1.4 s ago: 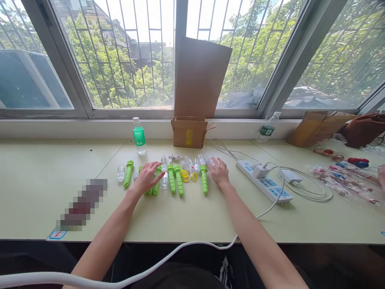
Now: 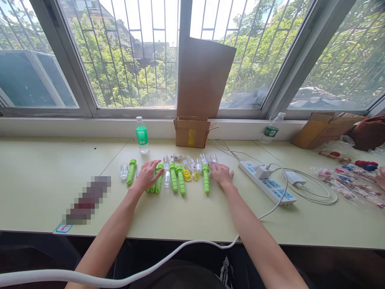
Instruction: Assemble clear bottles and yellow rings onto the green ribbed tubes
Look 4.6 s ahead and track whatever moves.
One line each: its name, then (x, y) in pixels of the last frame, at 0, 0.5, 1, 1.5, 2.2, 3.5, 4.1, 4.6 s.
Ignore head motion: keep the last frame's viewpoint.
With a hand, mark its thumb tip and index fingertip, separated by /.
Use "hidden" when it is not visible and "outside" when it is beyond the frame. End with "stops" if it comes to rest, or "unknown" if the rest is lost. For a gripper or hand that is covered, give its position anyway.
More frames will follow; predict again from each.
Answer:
clear plastic bottle: (213, 160) (213, 160) (214, 162) (220, 160) (221, 163) hidden hidden (223, 166)
right hand: (214, 167)/(212, 163) (215, 166)/(214, 162) (216, 164)/(217, 158) (221, 162)/(225, 157) (221, 165)/(226, 158) (217, 162)/(221, 156) (208, 164)/(209, 160) (197, 179)/(194, 171)

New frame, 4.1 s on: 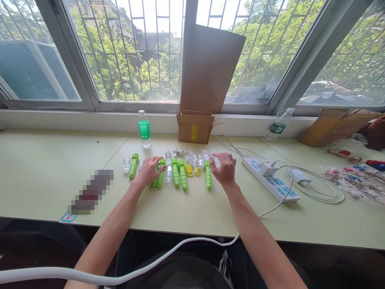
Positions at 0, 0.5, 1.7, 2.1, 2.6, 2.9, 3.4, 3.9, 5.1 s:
green ribbed tube: (209, 175) (209, 182) (218, 173) (218, 173) (218, 173) (218, 173) (217, 180) (215, 177) (194, 169)
yellow ring: (199, 172) (199, 170) (190, 169) (186, 165) (174, 162) (172, 161) (171, 160) (170, 160) (173, 165)
small clear plastic insert: hidden hidden hidden (201, 170) (210, 164) (213, 161) stops
left hand: (165, 167)/(164, 159) (165, 167)/(164, 159) (189, 178)/(192, 167) (187, 174)/(187, 168) (175, 165)/(175, 162) (173, 164)/(173, 159) (172, 164)/(172, 157) (171, 163)/(171, 156) (177, 168)/(176, 161)
right hand: (211, 160)/(212, 156) (199, 174)/(196, 167) (189, 172)/(191, 159) (193, 168)/(193, 159) (209, 162)/(208, 156) (212, 162)/(213, 157) (216, 164)/(219, 164) (214, 170)/(216, 166) (193, 170)/(191, 161)

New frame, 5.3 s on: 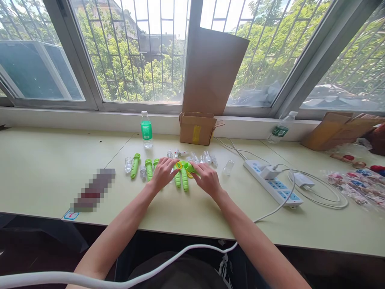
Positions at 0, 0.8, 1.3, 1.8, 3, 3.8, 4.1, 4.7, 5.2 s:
left hand: (179, 169)/(180, 163) (182, 173)/(185, 166) (182, 174)/(186, 165) (184, 176)/(187, 165) (184, 174)/(183, 170) stops

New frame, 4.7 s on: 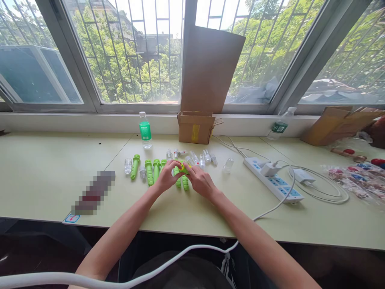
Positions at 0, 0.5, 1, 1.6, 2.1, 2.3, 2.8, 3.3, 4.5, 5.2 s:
green ribbed tube: (188, 172) (188, 172) (188, 172) (191, 171) (194, 172) (194, 173) (197, 175) (200, 174) (201, 180) (198, 170)
yellow ring: (183, 167) (183, 168) (183, 168) (186, 166) (187, 166) (188, 165) (189, 165) (193, 161) (192, 163) (190, 163)
left hand: (184, 173)/(181, 170) (186, 175)/(182, 172) (186, 175)/(182, 173) (185, 174)/(184, 170) (186, 175)/(185, 170) (186, 175)/(186, 170) (188, 174)/(186, 168) (194, 167)/(190, 164) (192, 169)/(189, 167) (189, 168)/(188, 164)
right hand: (188, 176)/(184, 163) (190, 176)/(184, 164) (191, 176)/(184, 164) (191, 175)/(188, 161) (192, 175)/(189, 161) (191, 176)/(189, 160) (189, 175)/(190, 163) (192, 170)/(194, 157) (190, 174)/(192, 164) (192, 172)/(191, 160)

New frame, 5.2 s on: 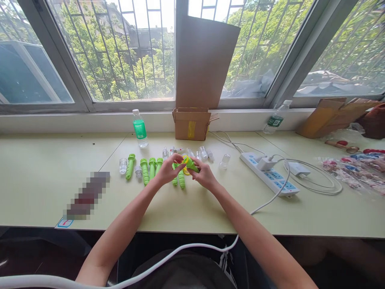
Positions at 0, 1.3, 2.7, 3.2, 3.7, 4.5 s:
green ribbed tube: (194, 168) (192, 171) (192, 171) (193, 175) (196, 178) (198, 179)
right hand: (188, 170)/(187, 158) (188, 175)/(183, 161) (186, 174)/(183, 160) (186, 176)/(181, 162) (187, 175)/(183, 161) (189, 177)/(183, 165)

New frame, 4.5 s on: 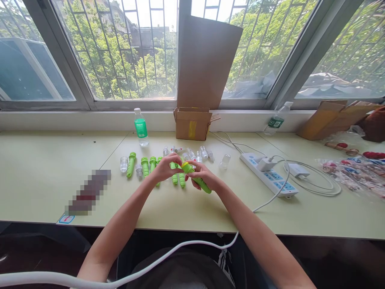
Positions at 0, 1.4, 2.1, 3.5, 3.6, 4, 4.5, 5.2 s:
green ribbed tube: (198, 178) (196, 178) (197, 178) (192, 170) stops
left hand: (185, 171)/(182, 168) (186, 170)/(181, 167) (186, 168)/(182, 165) (182, 163)/(180, 161) (183, 163)/(180, 161) (183, 163)/(180, 161) (184, 164)/(180, 159) (186, 166)/(181, 160)

